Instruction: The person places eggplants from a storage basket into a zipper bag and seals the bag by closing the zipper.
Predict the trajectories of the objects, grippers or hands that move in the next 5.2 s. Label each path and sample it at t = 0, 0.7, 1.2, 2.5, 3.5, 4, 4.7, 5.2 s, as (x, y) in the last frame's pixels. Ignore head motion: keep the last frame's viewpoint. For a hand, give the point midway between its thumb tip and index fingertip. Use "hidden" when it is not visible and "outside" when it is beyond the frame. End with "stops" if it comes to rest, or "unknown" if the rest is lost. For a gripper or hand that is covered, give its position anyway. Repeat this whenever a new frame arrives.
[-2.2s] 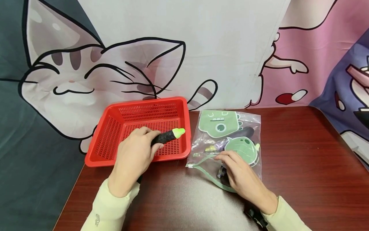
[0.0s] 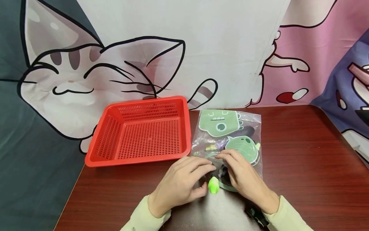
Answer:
dark eggplant with bright green stem: (209, 175) (213, 175) (215, 170) (213, 166) (210, 162) (209, 160) (208, 152) (207, 149)
left hand: (209, 175) (211, 172) (216, 169) (219, 172) (221, 175) (220, 171) (219, 169) (218, 168)

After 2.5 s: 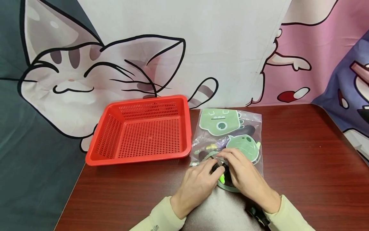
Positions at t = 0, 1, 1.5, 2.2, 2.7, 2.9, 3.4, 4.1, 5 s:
dark eggplant with bright green stem: (213, 165) (210, 161) (209, 159) (208, 152) (207, 148) (207, 147) stops
left hand: (220, 171) (222, 174) (221, 171) (220, 168) (219, 167) (218, 165) (217, 162) (215, 170) (189, 166)
right hand: (222, 159) (222, 159) (222, 159) (223, 160) (223, 160) (223, 160) (223, 161) (223, 160) (223, 171)

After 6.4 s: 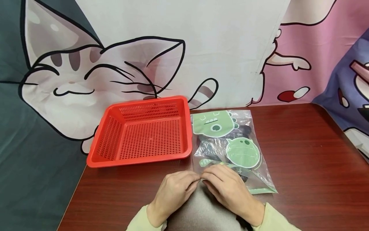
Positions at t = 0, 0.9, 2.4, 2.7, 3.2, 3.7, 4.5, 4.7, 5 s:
right hand: (201, 180) (204, 183) (211, 182) (212, 182) (214, 182) unknown

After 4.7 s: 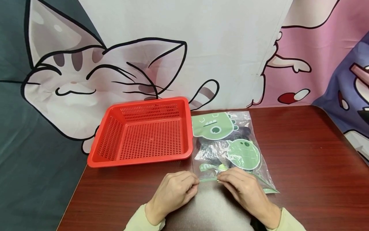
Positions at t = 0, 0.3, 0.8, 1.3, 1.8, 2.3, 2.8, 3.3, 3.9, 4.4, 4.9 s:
right hand: (219, 182) (220, 182) (222, 182) (225, 183) (227, 182) (229, 183) (232, 182) (235, 180) (238, 180) (240, 180) (244, 180)

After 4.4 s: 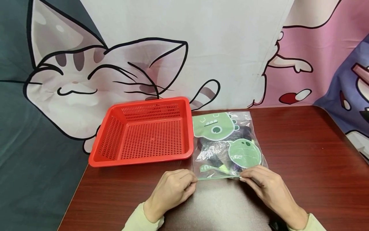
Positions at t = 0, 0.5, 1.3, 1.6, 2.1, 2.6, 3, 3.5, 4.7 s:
right hand: (241, 180) (245, 180) (250, 180) (253, 180) (257, 180) (261, 180) (266, 181) (271, 181) (277, 183)

